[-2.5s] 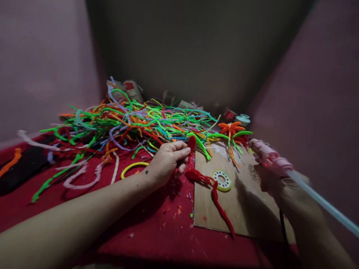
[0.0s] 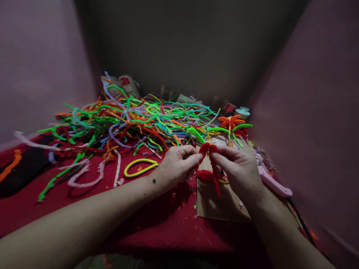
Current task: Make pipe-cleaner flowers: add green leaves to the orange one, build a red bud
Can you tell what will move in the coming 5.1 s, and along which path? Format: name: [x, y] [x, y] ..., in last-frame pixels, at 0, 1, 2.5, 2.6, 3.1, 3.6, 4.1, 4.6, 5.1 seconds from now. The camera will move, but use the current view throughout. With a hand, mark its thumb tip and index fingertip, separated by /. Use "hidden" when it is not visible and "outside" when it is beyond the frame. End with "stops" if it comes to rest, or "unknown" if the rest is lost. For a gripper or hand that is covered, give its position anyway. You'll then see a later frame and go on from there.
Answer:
red pipe-cleaner petal: [204, 151] [204, 153] [199, 148] [200, 148] [201, 151] [203, 152] [202, 154] [203, 158] [203, 159]
red pipe-cleaner petal: [213, 152] [210, 152] [206, 147] [207, 148] [207, 151] [208, 152] [207, 156] [208, 160] [208, 161]
left hand: [205, 156]/[201, 166] [204, 158]/[199, 169] [202, 152]/[198, 161] [204, 152]/[200, 160] [206, 155]/[201, 159] [207, 155]/[201, 161] [203, 153]/[202, 148] [200, 152]/[202, 154] [200, 154]/[203, 155]
right hand: [210, 154]/[207, 154] [208, 156]/[202, 152] [202, 158]/[196, 158] [202, 159]/[198, 165] [201, 159]/[201, 166] [200, 160]/[201, 165] [201, 164]/[205, 170] [202, 166]/[203, 171] [204, 167]/[205, 176]

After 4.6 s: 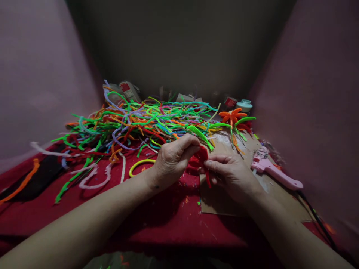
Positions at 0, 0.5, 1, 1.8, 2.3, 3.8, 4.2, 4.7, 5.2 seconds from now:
red pipe-cleaner petal: [202, 154] [203, 155] [204, 156] [221, 144] [219, 142] [207, 154] [206, 155] [210, 152] [210, 154]
red pipe-cleaner petal: [204, 155] [204, 156] [206, 156] [223, 144] [220, 142] [208, 155] [208, 156] [211, 153] [212, 155]
red pipe-cleaner petal: [194, 167] [194, 167] [194, 167] [198, 164] [194, 177] stops
left hand: [198, 148]/[200, 150] [198, 151]/[201, 152] [201, 151]/[202, 152] [202, 158]/[207, 151] [204, 141]/[200, 145] [205, 150]/[208, 150] [205, 150]/[207, 149] [208, 151]/[209, 150] [205, 154]/[208, 153]
right hand: [202, 162]/[203, 167] [204, 163]/[206, 172] [206, 163]/[205, 169] [219, 155]/[218, 157] [214, 154]/[210, 150] [208, 161]/[208, 169] [208, 163]/[209, 168] [216, 159]/[211, 163] [218, 161]/[211, 163]

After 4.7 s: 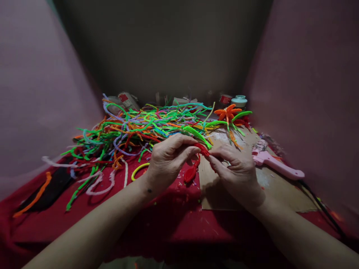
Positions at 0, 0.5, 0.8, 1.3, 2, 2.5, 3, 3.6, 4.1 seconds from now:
left hand: [199, 149]/[200, 147] [197, 152]/[200, 150] [199, 151]/[198, 147] [183, 133]/[182, 145] [193, 143]/[194, 142] [194, 144]/[193, 146] [193, 146]/[193, 141] [198, 154]/[196, 149] [198, 154]/[197, 151]
right hand: [209, 156]/[205, 160] [212, 157]/[206, 160] [211, 156]/[206, 159] [213, 156]/[210, 151] [214, 158]/[208, 156] [215, 158]/[206, 157] [213, 156]/[204, 147] [211, 158]/[202, 154] [209, 159]/[203, 155]

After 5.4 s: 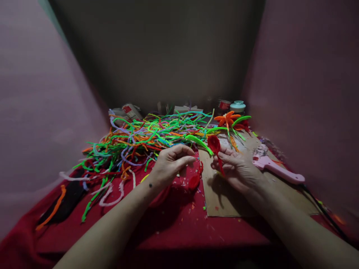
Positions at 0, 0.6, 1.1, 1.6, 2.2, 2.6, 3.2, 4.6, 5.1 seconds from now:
red pipe-cleaner petal: [214, 144] [205, 155] [205, 164] [199, 163] [199, 168] [197, 167] [216, 129] [212, 142] [211, 144]
red pipe-cleaner petal: [215, 144] [206, 156] [206, 164] [200, 163] [200, 169] [198, 167] [217, 129] [213, 143] [213, 144]
red pipe-cleaner petal: [194, 182] [194, 182] [194, 182] [194, 182] [194, 182] [194, 182] [194, 182] [196, 146] [197, 143]
left hand: [194, 158]/[193, 159] [194, 148]/[193, 150] [206, 156]/[207, 160] [179, 130]/[177, 145] [201, 164]/[201, 167] [176, 134]/[175, 141] [192, 161]/[194, 163] [203, 160]/[192, 158] [204, 156]/[195, 150]
right hand: [217, 154]/[216, 149] [220, 163]/[217, 152] [214, 169]/[208, 157] [215, 169]/[207, 158] [210, 175]/[203, 164] [211, 174]/[204, 164] [218, 141]/[224, 131] [213, 153]/[217, 148] [212, 156]/[219, 151]

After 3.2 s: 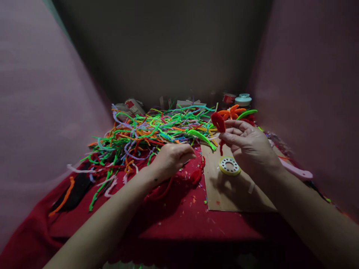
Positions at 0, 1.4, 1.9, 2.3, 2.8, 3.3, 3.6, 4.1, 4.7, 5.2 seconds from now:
red pipe-cleaner petal: [218, 123] [214, 136] [214, 138] [212, 139] [212, 141] [214, 145] [215, 146] [211, 147] [207, 150] [207, 150]
red pipe-cleaner petal: [219, 123] [215, 137] [215, 138] [214, 140] [213, 142] [215, 145] [216, 147] [212, 148] [208, 149] [208, 150]
red pipe-cleaner petal: [196, 177] [198, 140] [199, 136] [206, 140] [208, 141] [210, 145] [211, 146] [208, 147] [204, 150] [204, 150]
left hand: [193, 155]/[195, 157] [204, 154]/[193, 152] [206, 150]/[197, 144] [205, 149]/[204, 151] [209, 150]/[207, 156] [209, 153]/[206, 157] [209, 155]/[204, 158] [209, 154]/[203, 152] [201, 150]/[199, 143] [187, 139]/[184, 147]
right hand: [220, 135]/[227, 125] [215, 147]/[219, 143] [214, 150]/[221, 145] [212, 151]/[219, 142] [211, 154]/[217, 144] [208, 158]/[213, 150] [207, 160]/[209, 156] [206, 166]/[203, 157] [202, 166]/[203, 162] [202, 165]/[203, 162]

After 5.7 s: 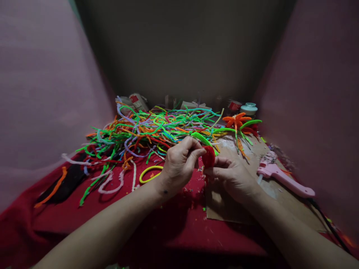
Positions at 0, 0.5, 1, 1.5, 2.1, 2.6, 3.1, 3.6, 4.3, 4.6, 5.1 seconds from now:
red pipe-cleaner petal: [209, 157] [214, 155] [213, 155] [215, 154] [209, 159] [212, 155] [225, 155] [224, 153] [212, 153] stops
red pipe-cleaner petal: [210, 157] [215, 155] [214, 155] [216, 154] [210, 159] [213, 155] [226, 155] [225, 152] [213, 154] stops
red pipe-cleaner petal: [207, 157] [211, 155] [211, 155] [213, 154] [207, 159] [209, 155] [223, 155] [222, 153] [210, 153] stops
left hand: [205, 150]/[202, 156] [181, 125]/[181, 139] [210, 155]/[205, 156] [183, 128]/[177, 146] [196, 145]/[194, 152] [210, 160]/[205, 165] [185, 135]/[181, 148] [204, 154]/[199, 154] [207, 161]/[207, 167] [209, 164]/[207, 170] [209, 164]/[207, 166]
right hand: [205, 171]/[206, 168] [210, 171]/[209, 168] [208, 172]/[204, 164] [212, 169]/[210, 168] [207, 175]/[204, 171] [208, 172]/[204, 168] [226, 174]/[222, 171] [225, 171]/[220, 162] [205, 168]/[208, 165] [206, 169]/[209, 167] [208, 167]/[211, 166]

